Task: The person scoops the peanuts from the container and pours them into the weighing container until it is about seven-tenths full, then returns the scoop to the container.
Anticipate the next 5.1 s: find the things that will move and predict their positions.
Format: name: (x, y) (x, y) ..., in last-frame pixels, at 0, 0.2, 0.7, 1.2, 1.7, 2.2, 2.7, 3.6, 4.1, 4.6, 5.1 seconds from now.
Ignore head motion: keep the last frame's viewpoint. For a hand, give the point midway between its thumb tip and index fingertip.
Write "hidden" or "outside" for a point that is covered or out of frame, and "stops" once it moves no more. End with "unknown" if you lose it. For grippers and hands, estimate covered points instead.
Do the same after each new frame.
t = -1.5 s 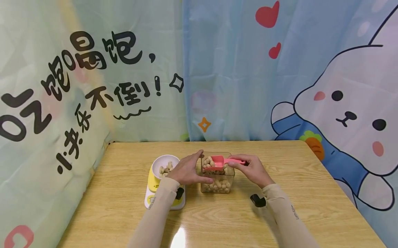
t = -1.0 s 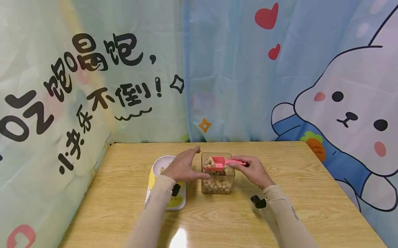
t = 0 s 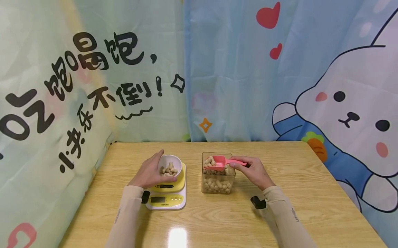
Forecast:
pink plastic scoop: (221, 163) (221, 162) (222, 162) (221, 156) (208, 155) (192, 156) (184, 163) (196, 155) (221, 154) (226, 166) (226, 171)
right hand: (242, 159) (242, 159) (243, 158) (242, 153) (230, 151) (214, 152) (203, 157) (218, 150) (243, 150) (242, 161) (241, 166)

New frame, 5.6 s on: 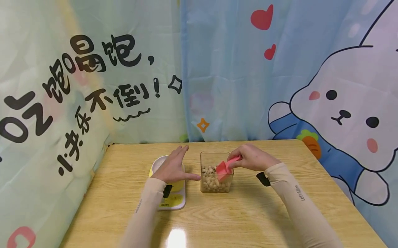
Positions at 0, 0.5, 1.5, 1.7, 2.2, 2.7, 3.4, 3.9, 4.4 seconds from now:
pink plastic scoop: (225, 169) (224, 169) (219, 170) (218, 169) (215, 166) (218, 165) (223, 160) (222, 156) (211, 149)
left hand: (207, 158) (221, 161) (220, 161) (221, 161) (220, 161) (219, 161) (200, 155) (180, 162) (181, 163)
right hand: (238, 164) (238, 165) (236, 164) (235, 164) (233, 162) (237, 160) (243, 157) (242, 154) (232, 147)

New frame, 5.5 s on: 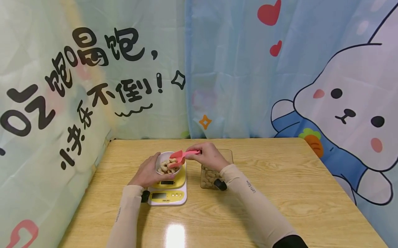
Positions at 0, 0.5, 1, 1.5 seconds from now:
pink plastic scoop: (180, 157) (184, 155) (203, 149) (223, 158)
right hand: (199, 153) (204, 151) (226, 145) (241, 154)

